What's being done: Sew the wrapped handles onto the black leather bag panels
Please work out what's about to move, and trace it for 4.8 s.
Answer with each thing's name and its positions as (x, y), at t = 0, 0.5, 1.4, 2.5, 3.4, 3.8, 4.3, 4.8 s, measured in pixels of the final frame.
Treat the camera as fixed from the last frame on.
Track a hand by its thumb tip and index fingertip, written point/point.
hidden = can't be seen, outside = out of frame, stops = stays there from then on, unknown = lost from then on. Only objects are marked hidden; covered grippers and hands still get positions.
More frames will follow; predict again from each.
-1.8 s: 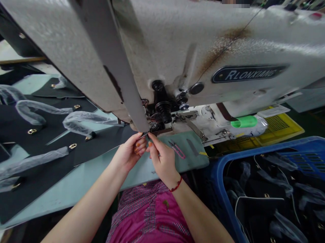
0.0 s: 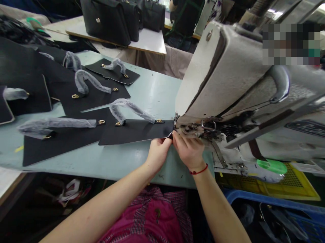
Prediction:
black leather panel with wrapped handle: (136, 131) (135, 131) (137, 131) (139, 133) (139, 136) (135, 137) (137, 140) (141, 140)
right hand: (175, 138)/(172, 131) (177, 139)/(172, 132) (172, 140)/(172, 135) (180, 140)/(168, 144) (175, 138)/(164, 148) stops

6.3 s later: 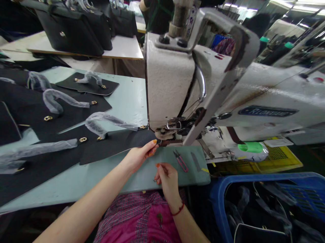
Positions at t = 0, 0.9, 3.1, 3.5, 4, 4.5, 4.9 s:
black leather panel with wrapped handle: (116, 143) (115, 142) (62, 222) (124, 190) (128, 217) (134, 218) (140, 219)
left hand: (156, 142)/(156, 148) (156, 139)/(155, 143) (135, 170)/(134, 185) (118, 159)/(121, 170) (147, 164)/(152, 156) stops
right hand: (158, 164)/(155, 167) (156, 167)/(153, 169) (253, 155)/(235, 146) (144, 165)/(143, 169) (161, 176)/(159, 173) (170, 167)/(162, 161) (174, 159)/(166, 162)

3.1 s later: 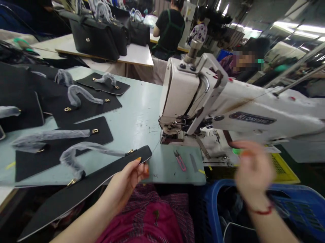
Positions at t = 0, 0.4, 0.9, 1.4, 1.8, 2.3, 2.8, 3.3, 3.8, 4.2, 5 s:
black leather panel with wrapped handle: (86, 189) (131, 176) (135, 196) (140, 196) (144, 199) (139, 200) (127, 207) (128, 201) (128, 200) (137, 198) (145, 206)
pink thread snips: (180, 161) (180, 161) (180, 161) (180, 160) (179, 160) (179, 159) (177, 163) (162, 156) (158, 155) (164, 150) (164, 151)
left hand: (142, 159)/(141, 171) (131, 145)/(133, 155) (153, 155)/(156, 150) (153, 153)/(156, 147) (152, 154)/(156, 149) (152, 153)/(155, 150) (151, 162)/(153, 164) (150, 162)/(154, 162) (150, 161)/(153, 162) (151, 161)/(149, 165) (141, 178)/(148, 173)
right hand: (241, 151)/(227, 144) (149, 156)/(148, 161) (164, 166)/(162, 164) (172, 159)/(165, 154) (176, 153)/(168, 156) (178, 161)/(178, 160) (180, 161)/(176, 159) (159, 157)/(158, 158) (157, 156)/(157, 157) (159, 152)/(156, 153) (164, 152)/(165, 160)

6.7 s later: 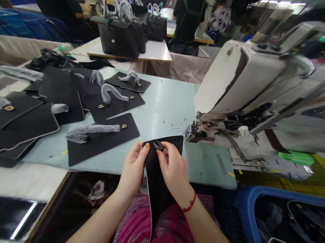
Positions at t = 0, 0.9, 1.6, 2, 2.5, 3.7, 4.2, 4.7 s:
black leather panel with wrapped handle: (158, 181) (157, 178) (155, 177) (157, 183) (163, 182) (165, 177) stops
pink thread snips: (161, 148) (165, 147) (172, 147) (176, 147) (188, 146) (171, 151) (170, 151) (188, 154)
left hand: (149, 146)/(150, 146) (149, 146)/(149, 147) (149, 146)/(148, 150) (160, 153)/(164, 157) unknown
right hand: (161, 151)/(160, 144) (159, 147)/(161, 139) (168, 142)/(165, 147) (168, 146)/(168, 153) (181, 145)/(177, 148) (172, 153)/(171, 149) (171, 154)/(171, 149) (178, 155)/(181, 147)

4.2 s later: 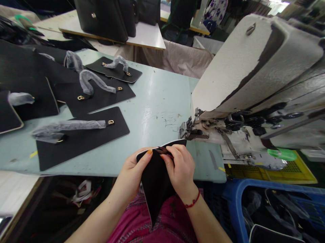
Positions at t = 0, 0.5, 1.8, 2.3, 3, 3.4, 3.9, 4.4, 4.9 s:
black leather panel with wrapped handle: (158, 181) (160, 179) outside outside outside outside outside outside outside
pink thread snips: (164, 151) (184, 155) outside outside outside outside outside outside outside
left hand: (152, 153)/(155, 148) (153, 153)/(156, 149) outside outside outside outside outside outside outside
right hand: (165, 154)/(165, 148) (173, 156)/(177, 147) outside outside outside outside outside outside outside

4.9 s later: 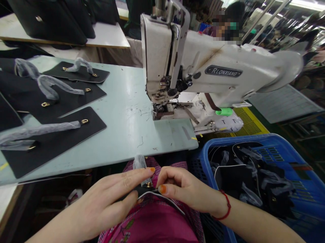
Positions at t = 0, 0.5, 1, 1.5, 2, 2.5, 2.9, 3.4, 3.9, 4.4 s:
black leather panel with wrapped handle: (147, 190) (147, 187) (140, 184) (138, 165) (130, 146) (132, 151) (132, 152) (136, 157) (138, 163) (137, 165)
pink thread snips: (159, 190) (160, 183) (155, 179) (171, 141) (170, 134) (168, 128) stops
left hand: (134, 189)/(151, 172) (130, 187)/(148, 167) (121, 185)/(134, 170) (124, 157)/(123, 157) (126, 123)/(124, 125) (123, 130)/(134, 128) (131, 131)/(134, 131) (130, 133)/(133, 138) (133, 139)/(134, 146) (130, 140)/(132, 147)
right hand: (158, 193)/(160, 191) (161, 182)/(163, 185) (156, 179)/(156, 177) (167, 143)/(165, 143) (156, 132)/(154, 129) (128, 131)/(136, 134) (129, 131)/(134, 136) (130, 136)/(136, 141) (138, 142)/(142, 150) (141, 145)/(141, 154)

